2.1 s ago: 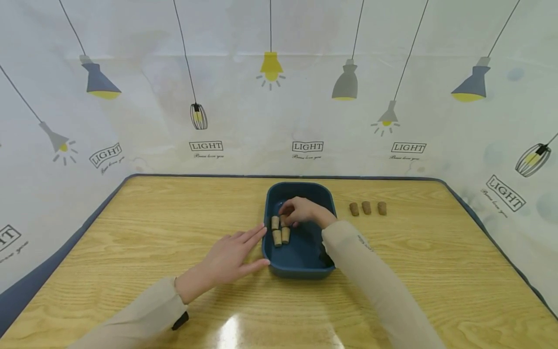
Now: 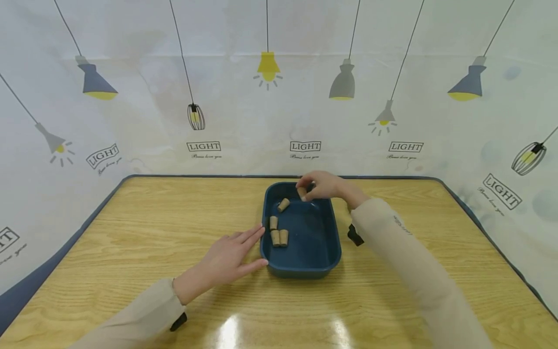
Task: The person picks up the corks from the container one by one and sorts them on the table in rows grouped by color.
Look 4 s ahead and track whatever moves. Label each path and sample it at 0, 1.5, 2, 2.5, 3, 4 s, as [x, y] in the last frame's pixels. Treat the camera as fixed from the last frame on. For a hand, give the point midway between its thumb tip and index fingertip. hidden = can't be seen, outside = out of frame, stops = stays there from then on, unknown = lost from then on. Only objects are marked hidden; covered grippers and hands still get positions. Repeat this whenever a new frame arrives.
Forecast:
dark brown cork: [303, 193] [374, 201] [393, 209] [399, 215] [398, 210] [396, 207]
right hand: [300, 192] [367, 198] [386, 207] [393, 211] [392, 207] [390, 204]

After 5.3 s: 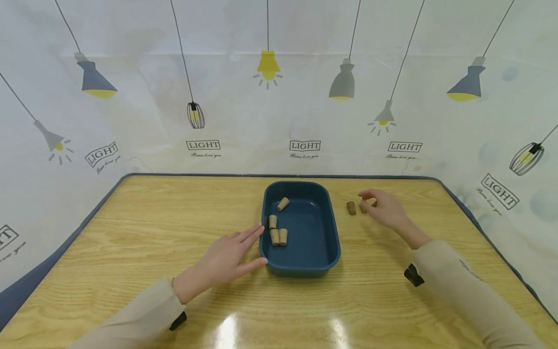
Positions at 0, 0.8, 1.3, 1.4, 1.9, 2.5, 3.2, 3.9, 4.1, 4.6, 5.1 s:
light tan cork: [283, 204] [283, 204] [283, 204] [283, 204] [283, 204] [283, 204] [282, 204] [284, 203] [284, 201] [287, 195] [292, 194]
right hand: [355, 197] [318, 194] [296, 180] [292, 178] [284, 178] [284, 189] [283, 197] [283, 204] [284, 204] [287, 198] [291, 195]

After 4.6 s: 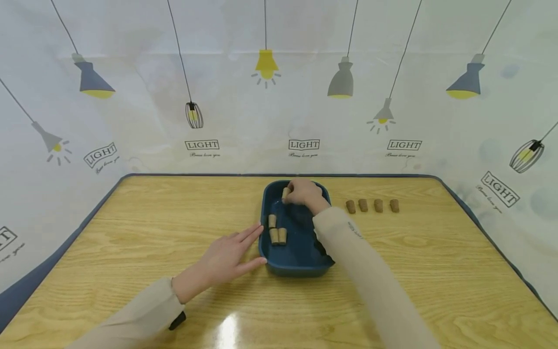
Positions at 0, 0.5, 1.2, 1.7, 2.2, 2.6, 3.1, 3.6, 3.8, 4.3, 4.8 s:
light tan cork: [286, 194] [290, 193] [299, 194] [314, 198] [335, 204] [350, 210] [354, 221] stops
right hand: [286, 197] [290, 194] [298, 194] [312, 198] [332, 203] [346, 208] [352, 217] [353, 222] [354, 221] [354, 221] [354, 210]

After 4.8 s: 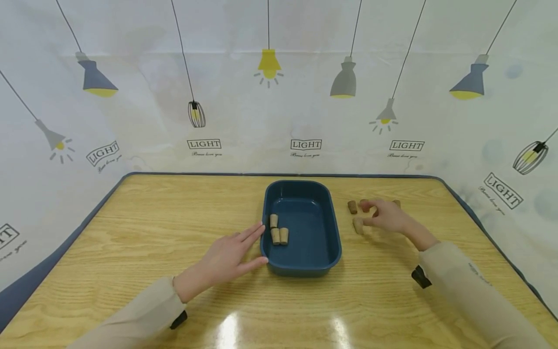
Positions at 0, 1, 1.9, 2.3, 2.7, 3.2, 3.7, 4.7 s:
right hand: [356, 211] [306, 190] [275, 197] [273, 205] [274, 212] stops

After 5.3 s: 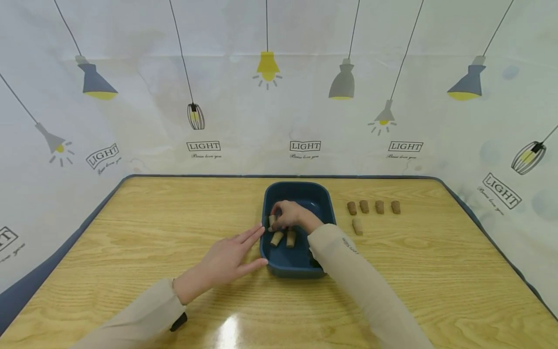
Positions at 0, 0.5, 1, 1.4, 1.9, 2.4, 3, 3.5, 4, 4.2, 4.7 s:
light tan cork: [272, 221] [277, 216] [285, 204] [302, 205] [332, 203] [359, 210] [369, 224] stops
right hand: [273, 220] [277, 215] [285, 203] [302, 204] [329, 203] [355, 208] [365, 220] [366, 221] [368, 220] [370, 215] [349, 202]

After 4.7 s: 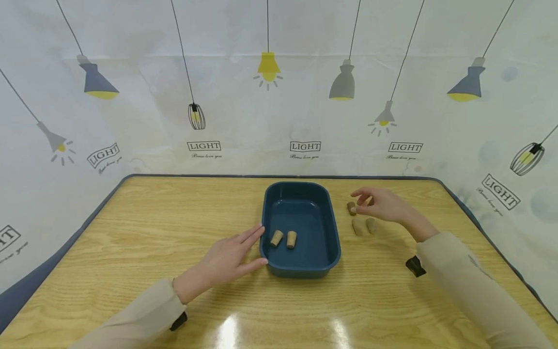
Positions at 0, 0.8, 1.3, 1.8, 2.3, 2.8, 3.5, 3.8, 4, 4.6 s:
light tan cork: [276, 238] [276, 238] [276, 238] [276, 238] [276, 238] [276, 238] [277, 238] [278, 234] [278, 229] [286, 210]
right hand: [349, 202] [300, 210] [281, 219] [274, 224] [275, 227] [273, 231] [274, 230] [275, 229] [277, 225] [285, 209]

